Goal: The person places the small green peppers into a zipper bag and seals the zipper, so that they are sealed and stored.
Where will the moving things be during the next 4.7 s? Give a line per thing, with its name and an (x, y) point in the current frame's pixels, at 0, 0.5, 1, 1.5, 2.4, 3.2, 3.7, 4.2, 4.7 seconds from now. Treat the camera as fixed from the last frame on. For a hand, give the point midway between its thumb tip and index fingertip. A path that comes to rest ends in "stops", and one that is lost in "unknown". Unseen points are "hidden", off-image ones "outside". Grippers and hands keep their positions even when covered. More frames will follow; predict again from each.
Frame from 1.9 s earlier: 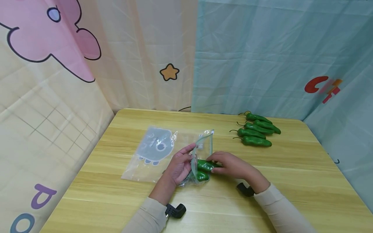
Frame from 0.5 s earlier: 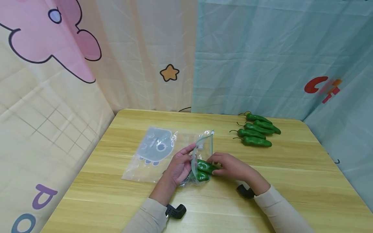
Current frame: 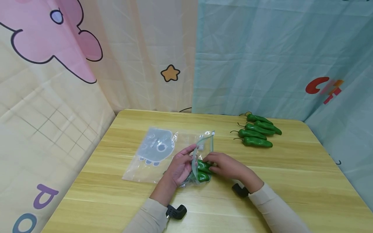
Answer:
right hand: (205, 167) (200, 164) (201, 163) (202, 166) (199, 165) (218, 152) (227, 147) (241, 143) (252, 143)

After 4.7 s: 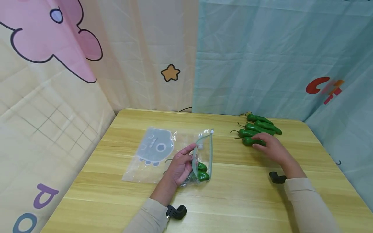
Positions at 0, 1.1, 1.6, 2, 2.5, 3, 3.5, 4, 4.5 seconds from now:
small green pepper: (256, 142) (256, 142) (256, 142) (257, 142) (254, 142) (247, 145) (243, 148) (238, 149) (236, 150)
right hand: (252, 142) (259, 143) (260, 143) (260, 143) (258, 144) (251, 146) (247, 150) (243, 150) (241, 151)

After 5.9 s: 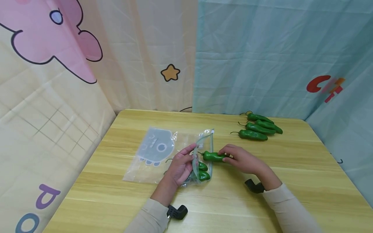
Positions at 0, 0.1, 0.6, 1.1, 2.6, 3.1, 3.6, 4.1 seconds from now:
small green pepper: (217, 157) (216, 157) (208, 157) (203, 157) (199, 158) (195, 156) stops
right hand: (220, 159) (218, 159) (211, 159) (206, 158) (202, 160) (199, 160) stops

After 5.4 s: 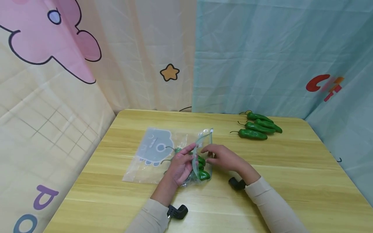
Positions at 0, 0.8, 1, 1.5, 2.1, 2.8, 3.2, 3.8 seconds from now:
right hand: (203, 157) (239, 141) (246, 139) (256, 136) stops

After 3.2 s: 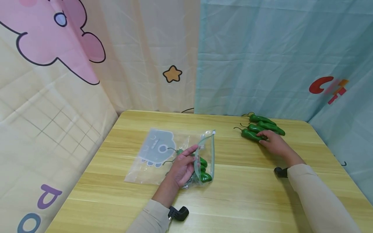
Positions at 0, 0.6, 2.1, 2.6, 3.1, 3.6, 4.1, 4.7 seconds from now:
small green pepper: (254, 136) (252, 137) (235, 161) (231, 168) (228, 170) (224, 168) (218, 166) (213, 165)
right hand: (258, 139) (256, 140) (241, 164) (238, 172) (234, 173) (229, 172) (223, 169) (218, 168)

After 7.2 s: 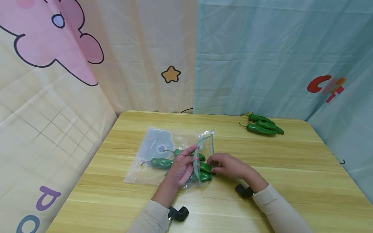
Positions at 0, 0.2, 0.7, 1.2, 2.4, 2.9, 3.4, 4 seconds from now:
right hand: (208, 169) (207, 169) (204, 168) (201, 168) (225, 143) (239, 136) (254, 132) (261, 132)

